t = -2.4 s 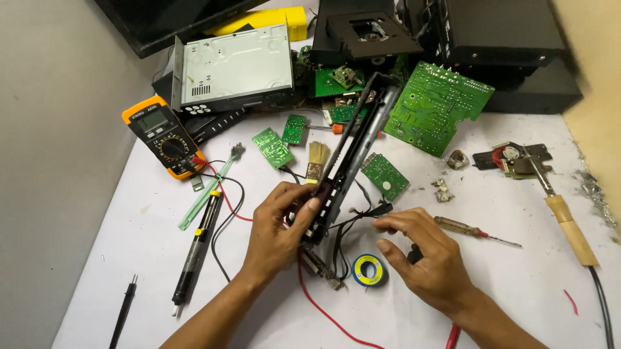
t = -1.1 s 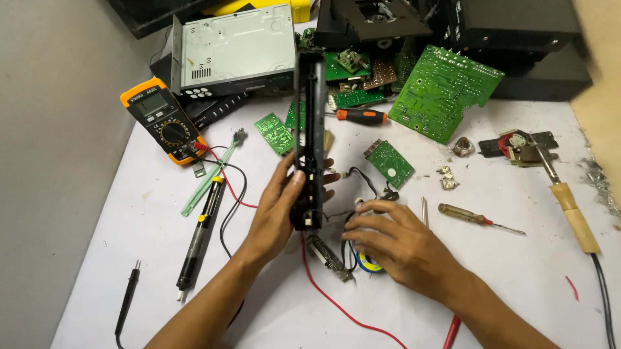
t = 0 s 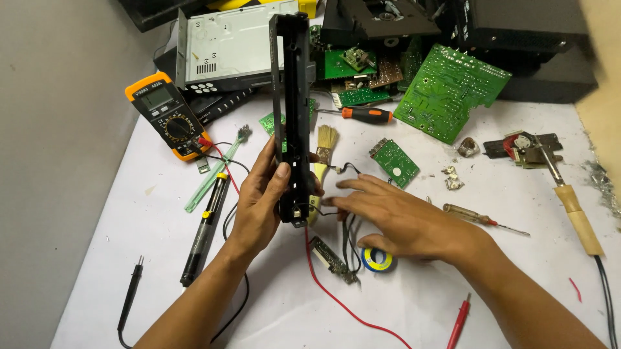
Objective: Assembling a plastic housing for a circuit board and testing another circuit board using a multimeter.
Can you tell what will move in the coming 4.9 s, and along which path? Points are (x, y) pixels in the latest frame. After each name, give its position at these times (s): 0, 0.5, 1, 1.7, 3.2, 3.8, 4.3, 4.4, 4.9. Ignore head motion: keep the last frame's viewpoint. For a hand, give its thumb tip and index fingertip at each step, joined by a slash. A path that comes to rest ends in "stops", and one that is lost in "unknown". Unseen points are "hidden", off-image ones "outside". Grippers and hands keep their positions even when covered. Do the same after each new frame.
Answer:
black plastic front panel housing: (292, 118) (287, 120) (285, 128) (308, 149) (299, 142) (294, 140) (291, 140) stops
small green circuit board with black cables: (333, 260) (333, 268) (338, 216) (324, 183) (317, 187) (317, 185) (310, 189) stops
left hand: (285, 167)/(286, 128) (282, 172)/(276, 130) (285, 175)/(273, 136) (301, 181)/(302, 151) (293, 176)/(293, 144) (294, 177)/(287, 142) (296, 181)/(285, 144) (296, 181)/(284, 146) (296, 179)/(282, 141)
right hand: (360, 248)/(331, 201) (355, 253)/(353, 247) (368, 206)/(367, 200) (351, 192)/(341, 184) (338, 220)/(333, 211) (332, 221)/(329, 211) (328, 220)/(326, 212) (326, 221)/(324, 209) (338, 215)/(318, 203)

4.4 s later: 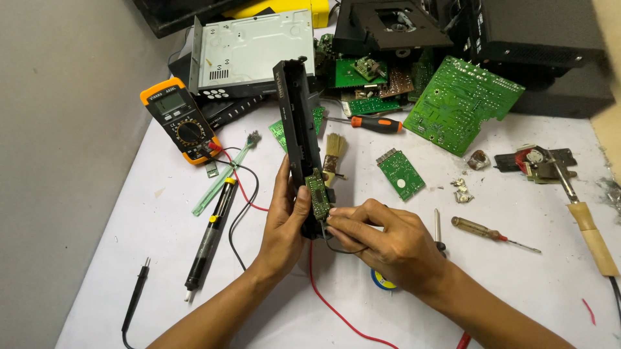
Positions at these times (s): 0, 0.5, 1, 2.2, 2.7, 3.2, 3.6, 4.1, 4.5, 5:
black plastic front panel housing: (300, 147) (300, 143) (297, 143) (313, 144) (316, 148) (318, 149) (322, 152) (321, 153) (323, 153) (327, 154)
small green circuit board with black cables: (318, 199) (319, 196) (320, 197) (325, 201) (328, 203) (331, 203) (331, 205) (331, 205) (328, 211) (329, 213)
left hand: (304, 189)/(293, 153) (304, 186)/(291, 148) (304, 187)/(286, 148) (306, 188)/(298, 150) (310, 188)/(304, 150) (311, 188)/(305, 151) (312, 190)/(308, 153) (311, 191)/(308, 154) (312, 194)/(310, 156) (319, 205)/(315, 156)
right hand: (333, 230)/(332, 218) (345, 224)/(326, 212) (343, 226)/(327, 215) (337, 232)/(321, 201) (337, 234)/(322, 198) (338, 231)/(323, 196) (338, 235)/(320, 200) (339, 234)/(322, 196) (338, 238)/(327, 192) (334, 238)/(323, 197)

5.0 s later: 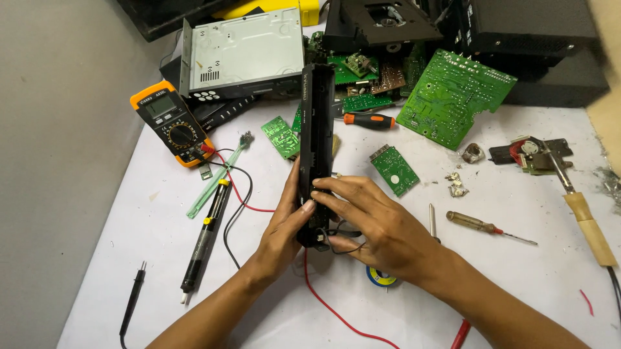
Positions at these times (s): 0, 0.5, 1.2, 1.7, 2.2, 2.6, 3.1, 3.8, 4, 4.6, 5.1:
small green circuit board with black cables: (320, 211) (319, 210) (316, 203) (326, 207) (326, 208) (327, 209) (330, 208) (330, 209) (330, 207) (334, 202) (336, 200)
left hand: (310, 204)/(306, 155) (314, 219)/(303, 155) (309, 218)/(304, 157) (322, 217)/(310, 159) (324, 219)/(310, 156) (325, 221)/(312, 157) (328, 218)/(312, 154) (329, 218)/(312, 156) (328, 217)/(311, 154) (320, 216)/(308, 156) (320, 218)/(312, 157)
right hand: (326, 236)/(313, 196) (327, 235)/(313, 195) (326, 240)/(313, 197) (335, 236)/(320, 190) (336, 234)/(316, 188) (338, 237)/(318, 188) (339, 236)/(322, 190) (340, 237)/(321, 189) (339, 235)/(322, 186) (347, 227)/(329, 180) (351, 233)/(335, 167)

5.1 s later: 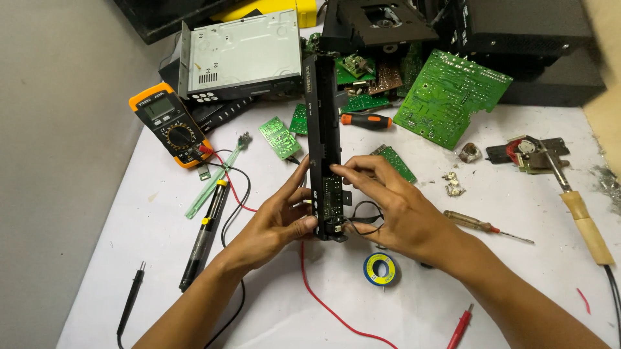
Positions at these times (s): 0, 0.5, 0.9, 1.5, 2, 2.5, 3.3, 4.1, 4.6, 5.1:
black plastic front panel housing: (324, 147) (327, 151) (329, 151) (322, 151) (324, 153) (345, 170) (355, 177) (344, 168) (326, 162) (338, 188)
small green circuit board with black cables: (333, 200) (335, 205) (335, 207) (330, 202) (324, 203) (335, 217) (340, 223) (333, 216) (325, 213) (337, 230)
left hand: (316, 218)/(309, 157) (318, 220)/(312, 159) (319, 222)/(314, 161) (315, 219)/(308, 160) (320, 215)/(309, 157) (331, 232)/(329, 173) (329, 235)/(337, 178) (326, 227)/(332, 177) (325, 223)/(323, 181) (338, 242)/(335, 209)
right hand: (347, 232)/(331, 167) (349, 229)/(328, 178) (346, 229)/(335, 173) (338, 220)/(328, 185) (337, 250)/(319, 199) (345, 201)/(338, 189) (344, 205)/(355, 198) (341, 204)/(357, 166) (362, 185)/(363, 148) (446, 197)/(442, 186)

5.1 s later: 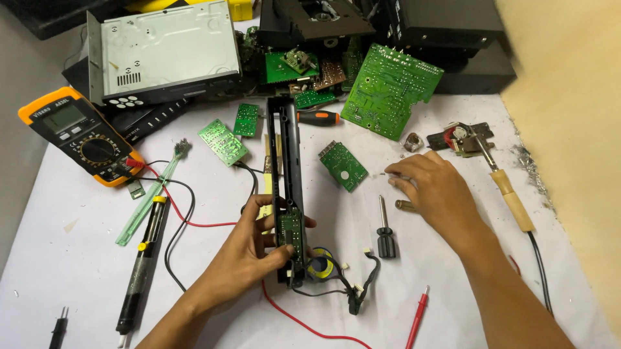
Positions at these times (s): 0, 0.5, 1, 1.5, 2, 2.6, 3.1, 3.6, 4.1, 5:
black plastic front panel housing: (287, 189) (288, 190) (281, 181) (275, 179) (274, 173) (272, 174) (270, 177) (266, 173) (272, 176) (284, 177)
small green circuit board with black cables: (290, 234) (291, 235) (290, 225) (287, 230) hidden hidden (281, 219) (276, 218) (281, 220) (288, 223)
short black-handled screwdriver: (386, 233) (386, 233) (386, 233) (386, 233) (386, 233) (386, 233) (386, 233) (386, 233) (346, 196) (330, 216)
left hand: (293, 246)/(286, 212) (294, 244)/(286, 206) (288, 242)/(278, 201) (285, 244)/(273, 199) (285, 241)/(271, 199) (284, 242)/(270, 198) (282, 238)/(266, 198) (280, 237)/(263, 197) (283, 240)/(268, 197) (288, 248)/(278, 202)
right hand: (393, 185)/(389, 174) (380, 172)/(384, 169) (302, 210)/(296, 199) (291, 206)/(277, 204) (298, 202)/(279, 196) (290, 206)/(274, 191) (289, 203)/(286, 175) (377, 241)/(402, 222) (357, 208)/(366, 182) (342, 224)/(347, 203)

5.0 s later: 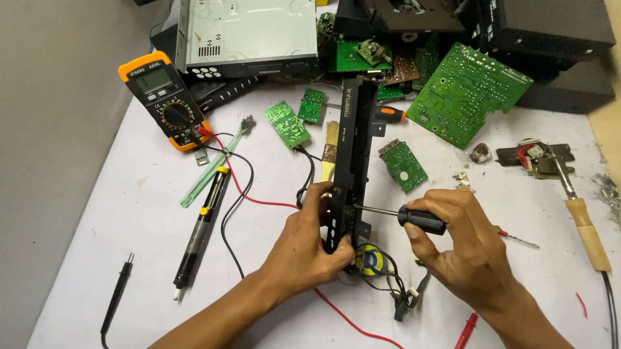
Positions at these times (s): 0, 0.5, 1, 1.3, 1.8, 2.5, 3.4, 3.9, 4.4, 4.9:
black plastic front panel housing: (352, 169) (352, 169) (352, 167) (357, 171) (355, 171) (355, 172) (357, 174) (364, 178) (365, 174) (368, 178)
short black-handled screwdriver: (405, 216) (399, 224) (399, 227) (404, 225) (404, 220) (403, 218) (402, 220) (407, 224) (397, 225) (397, 232)
right hand: (410, 226)/(418, 205) (397, 239)/(407, 215) (384, 242)/(406, 214) (392, 239)/(417, 213) (394, 226)/(415, 219) (389, 231)/(408, 211) (387, 229)/(408, 211) (400, 219)/(408, 223) (389, 226)/(385, 226) (383, 229)/(377, 233)

